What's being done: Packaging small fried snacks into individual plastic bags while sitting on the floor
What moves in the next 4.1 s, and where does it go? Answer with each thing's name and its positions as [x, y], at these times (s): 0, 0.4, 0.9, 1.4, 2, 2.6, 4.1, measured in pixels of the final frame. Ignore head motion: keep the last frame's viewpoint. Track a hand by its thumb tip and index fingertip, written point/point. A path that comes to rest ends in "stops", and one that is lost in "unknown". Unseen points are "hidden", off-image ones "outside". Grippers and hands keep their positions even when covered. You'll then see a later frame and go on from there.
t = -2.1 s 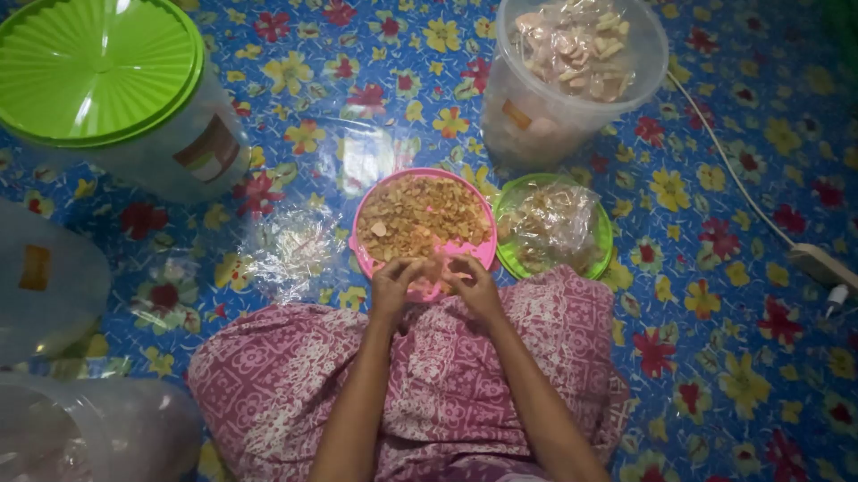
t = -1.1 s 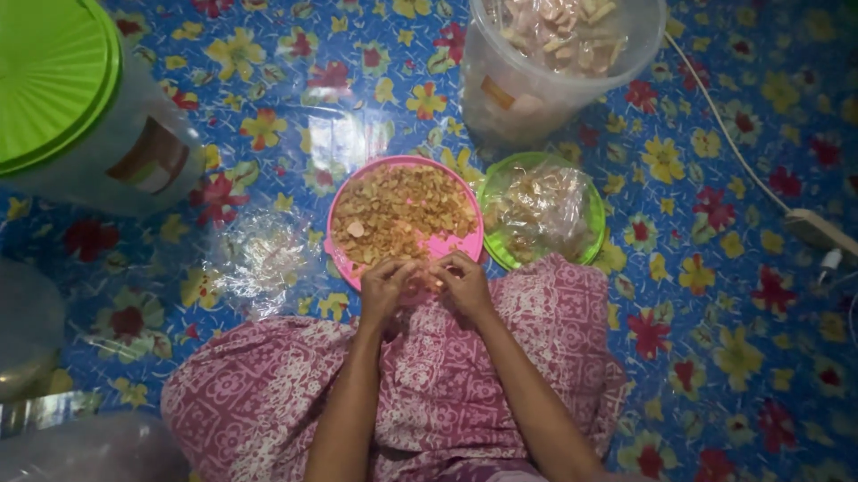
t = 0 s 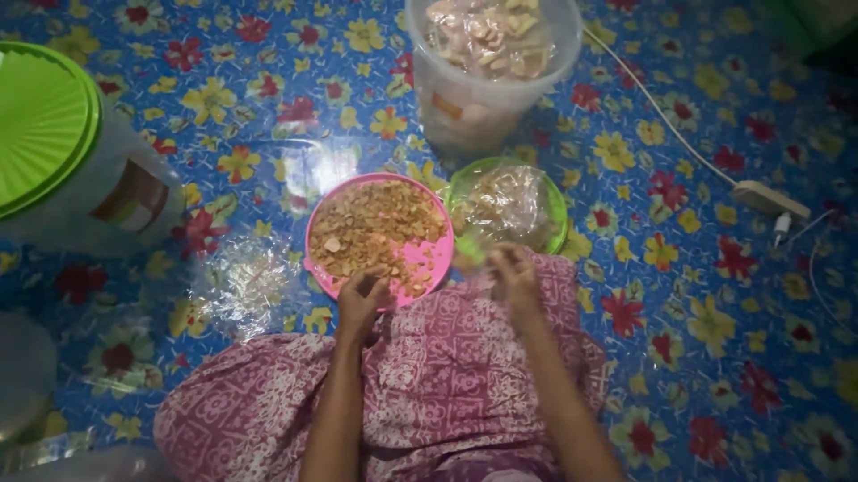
small clear plastic bag: [483, 261] [593, 209] [541, 222] [493, 214] hidden hidden hidden
small clear plastic bag: hidden hidden hidden hidden hidden [266, 290] [301, 263]
left hand: [392, 283]/[387, 269] [389, 284]/[388, 274] [381, 279]/[376, 271] [291, 280]/[282, 272] [313, 301]/[286, 283] [310, 304]/[297, 293] [315, 271]/[308, 272]
right hand: [490, 253]/[492, 246] [601, 208]/[605, 206] [555, 220]/[561, 209] [480, 235]/[478, 225] [407, 289]/[409, 266] [375, 263]/[371, 244] [324, 225]/[318, 197]

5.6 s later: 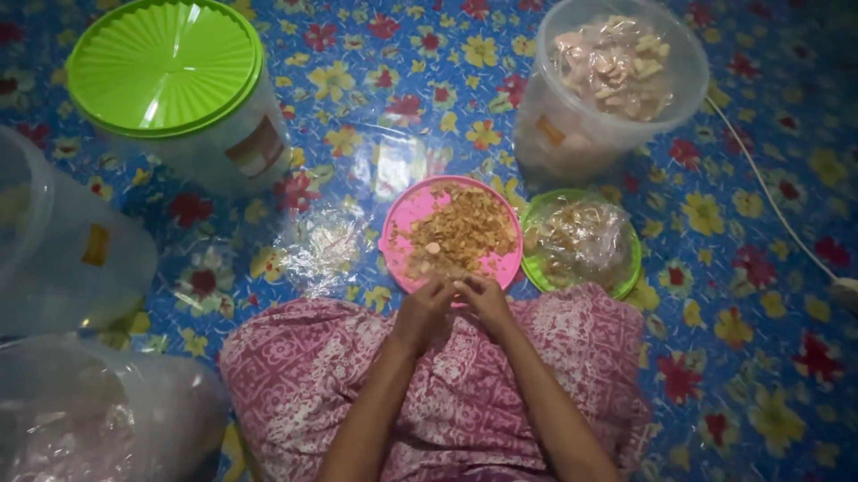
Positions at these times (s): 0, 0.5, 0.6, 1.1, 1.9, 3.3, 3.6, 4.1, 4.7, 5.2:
small clear plastic bag: [452, 281] [437, 283] [440, 282] [448, 280] [471, 266] [450, 295] [448, 292] [451, 289] [448, 280] [451, 291]
left hand: [458, 307]/[460, 295] [425, 280]/[403, 261] [430, 277]/[406, 258] [443, 289]/[444, 256] [368, 266]/[345, 278] [452, 291]/[450, 289] [447, 280]/[447, 279] [450, 277]/[448, 274] [455, 282]/[451, 279] [452, 288]/[450, 286]
right hand: [449, 279]/[452, 280] [466, 280]/[462, 280] [468, 278]/[468, 283] [481, 270]/[476, 275] [478, 275]/[476, 268] [450, 300]/[450, 297] [446, 297]/[452, 288] [451, 283]/[451, 276] [450, 293]/[447, 290] [448, 299]/[450, 299]

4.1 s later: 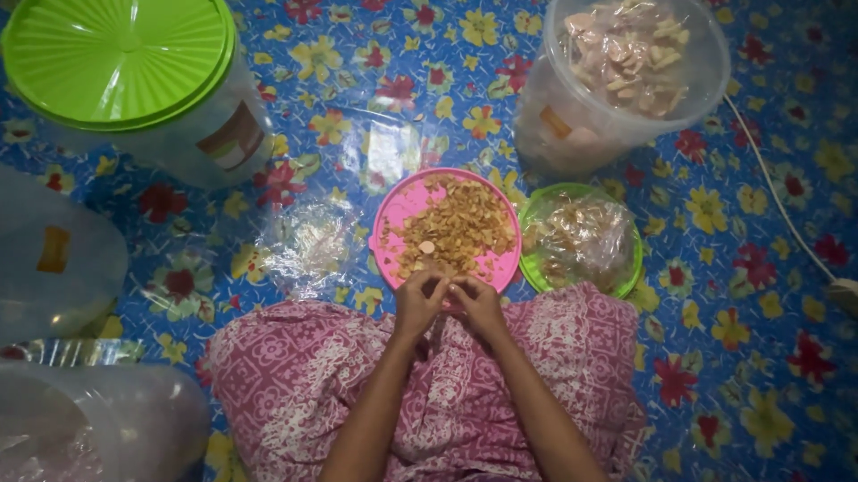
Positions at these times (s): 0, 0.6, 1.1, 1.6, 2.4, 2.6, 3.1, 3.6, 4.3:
small clear plastic bag: [448, 293] [445, 283] [448, 295] [448, 290] [446, 290] [449, 288] [448, 280] [436, 272] [446, 276]
left hand: [447, 281]/[445, 278] [453, 285]/[448, 282] [449, 292]/[447, 289] [444, 297]/[436, 299] [435, 285]/[436, 276] [443, 282]/[439, 268] [445, 280]/[437, 261] [437, 269]/[427, 253] [445, 278]/[436, 258]
right hand: [448, 286]/[448, 279] [447, 297]/[443, 293] [444, 304]/[447, 304] [449, 305]/[454, 300] [471, 298]/[456, 285] [468, 296]/[456, 286] [455, 285]/[448, 270] [440, 283]/[445, 248] [445, 275]/[448, 259]

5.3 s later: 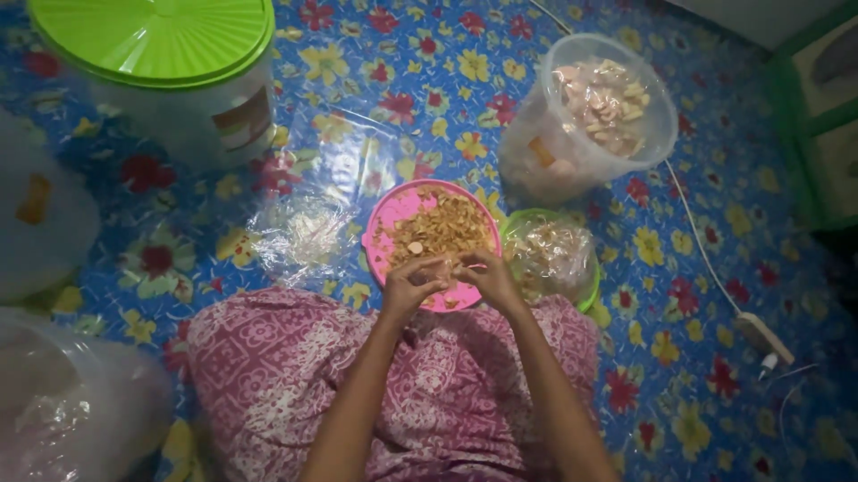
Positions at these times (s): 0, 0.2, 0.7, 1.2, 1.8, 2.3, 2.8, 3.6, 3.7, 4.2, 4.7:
small clear plastic bag: [449, 276] [450, 276] [447, 277] [446, 276] [445, 278] [441, 277] [443, 277] [448, 286] [448, 286] [453, 298] [450, 302]
left hand: [452, 287]/[443, 258] [452, 290]/[443, 259] [456, 291]/[443, 257] [450, 285]/[444, 249] [440, 269]/[438, 253] [432, 259]/[435, 253] [432, 257]/[436, 251] [437, 270]/[438, 270] [436, 271]/[438, 272] [458, 295]/[452, 283] [458, 301]/[453, 286]
right hand: [458, 271]/[459, 255] [454, 275]/[458, 257] [452, 272]/[452, 259] [442, 276]/[447, 263] [445, 271]/[448, 264] [443, 273]/[445, 265] [456, 274]/[459, 268] [464, 285]/[465, 284] [457, 288]/[462, 280] [458, 292]/[460, 288] [456, 290]/[457, 290]

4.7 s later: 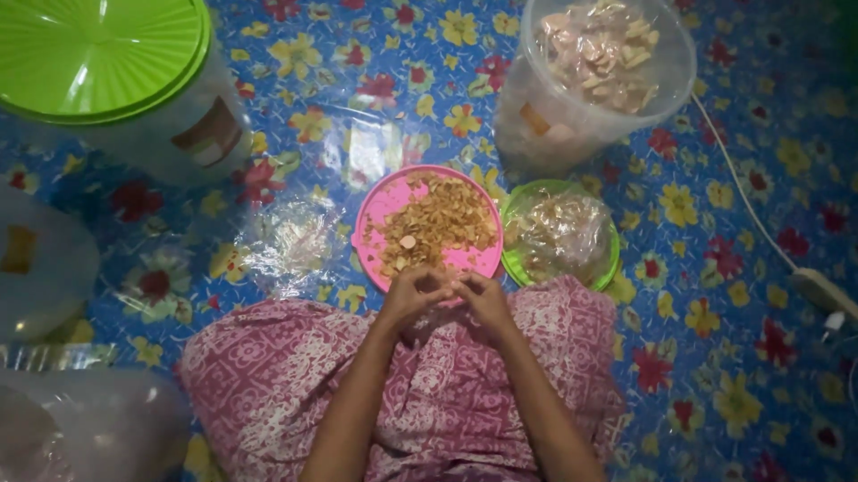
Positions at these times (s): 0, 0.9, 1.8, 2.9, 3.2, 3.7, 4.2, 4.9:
small clear plastic bag: [445, 297] [446, 278] [448, 278] [581, 245] [585, 245] [587, 231] stops
left hand: [455, 296]/[448, 279] [432, 265]/[429, 254] [426, 295]/[425, 263] [409, 281]/[407, 266] [409, 281]/[409, 267] [402, 275]/[403, 263] [386, 255]/[381, 246] [175, 104]/[155, 102]
right hand: [450, 285]/[451, 284] [470, 266]/[467, 268] [474, 273]/[473, 273] [593, 249]/[607, 243] [611, 251]/[611, 249] [608, 209]/[610, 210] [582, 263]/[605, 252] [592, 256]/[614, 247]

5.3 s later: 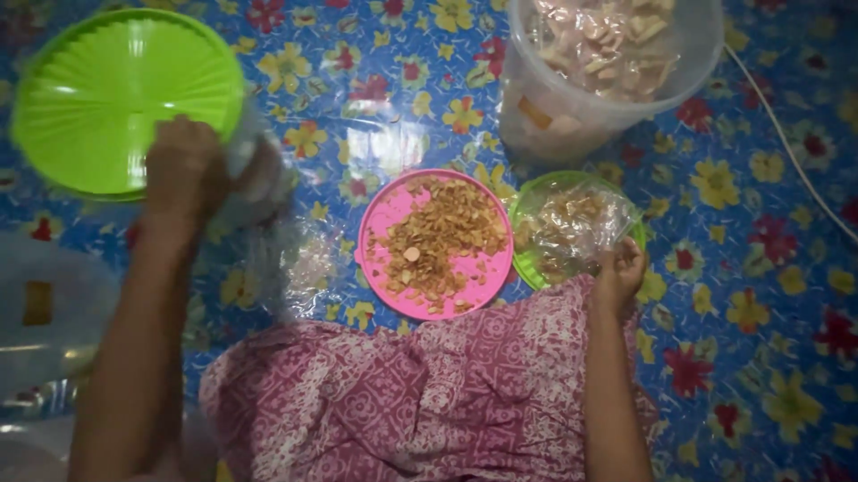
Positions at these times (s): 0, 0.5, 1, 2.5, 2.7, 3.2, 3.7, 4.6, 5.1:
green ribbed lid: [129, 103] [222, 108] [175, 74] outside outside outside outside outside outside
clear tub with brown label: [201, 167] [266, 161] [245, 136] [245, 136] [245, 136] [245, 136] [245, 136] [245, 136] [290, 165]
small clear plastic bag: [606, 228] [608, 233] [607, 228] [609, 214] [598, 214] [593, 228] [602, 218] [596, 232] [586, 253]
left hand: [253, 144]/[206, 148] [291, 182]/[279, 172] [155, 117]/[162, 119] outside outside outside outside [263, 228]/[241, 174] [256, 302]/[270, 315]
right hand: [608, 250]/[626, 240] [609, 253]/[629, 243] [613, 254]/[620, 246] [613, 237]/[622, 231] [609, 240]/[619, 230] [600, 255]/[613, 239] [607, 251]/[615, 237] [603, 267]/[609, 257] [576, 298]/[582, 284]

